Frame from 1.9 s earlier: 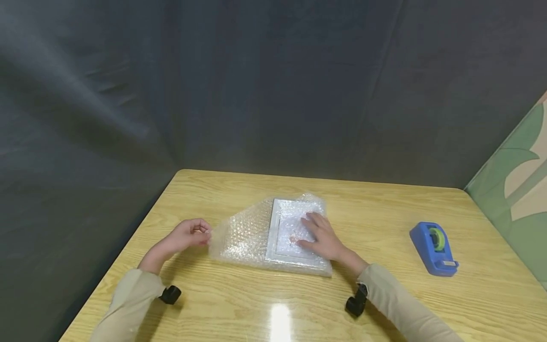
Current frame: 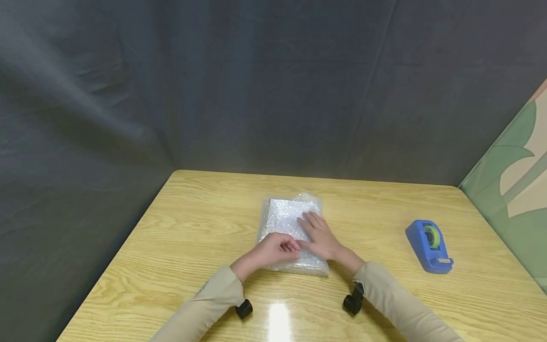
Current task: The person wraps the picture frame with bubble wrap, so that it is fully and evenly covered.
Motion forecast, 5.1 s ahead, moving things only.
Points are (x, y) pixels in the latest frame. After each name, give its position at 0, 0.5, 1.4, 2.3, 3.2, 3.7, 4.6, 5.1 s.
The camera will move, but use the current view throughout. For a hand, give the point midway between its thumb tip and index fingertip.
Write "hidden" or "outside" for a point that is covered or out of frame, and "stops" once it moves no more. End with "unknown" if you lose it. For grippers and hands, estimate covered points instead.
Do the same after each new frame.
left hand: (305, 255) (279, 227) (265, 225) (276, 225) (281, 231) (285, 232) (291, 235) (292, 234)

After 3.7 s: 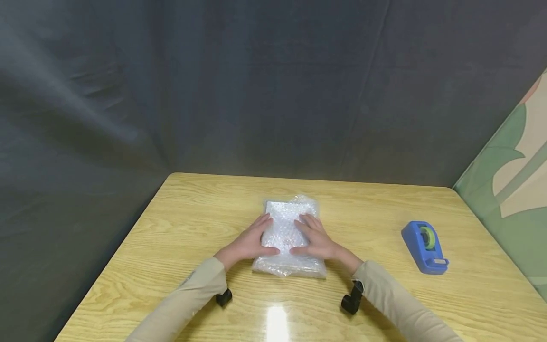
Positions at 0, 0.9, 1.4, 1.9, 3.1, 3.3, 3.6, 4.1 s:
right hand: (299, 235) (300, 235) (299, 235) (329, 227) (447, 259) (443, 260) (442, 261) unknown

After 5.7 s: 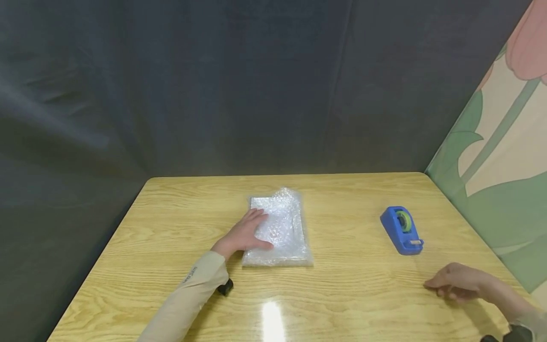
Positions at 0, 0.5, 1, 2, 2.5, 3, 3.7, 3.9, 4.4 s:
strip of clear tape: (421, 267) (417, 245) (415, 245) (409, 233) (333, 218) (279, 217) (275, 220) stops
right hand: (436, 287) (427, 250) (423, 249) (418, 235) (341, 215) (286, 213) (281, 216) (281, 216) (284, 224)

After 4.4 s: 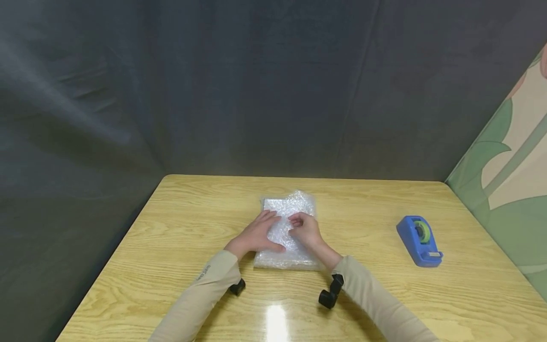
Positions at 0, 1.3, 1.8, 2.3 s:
right hand: (296, 227) (297, 226) (295, 229) (312, 227)

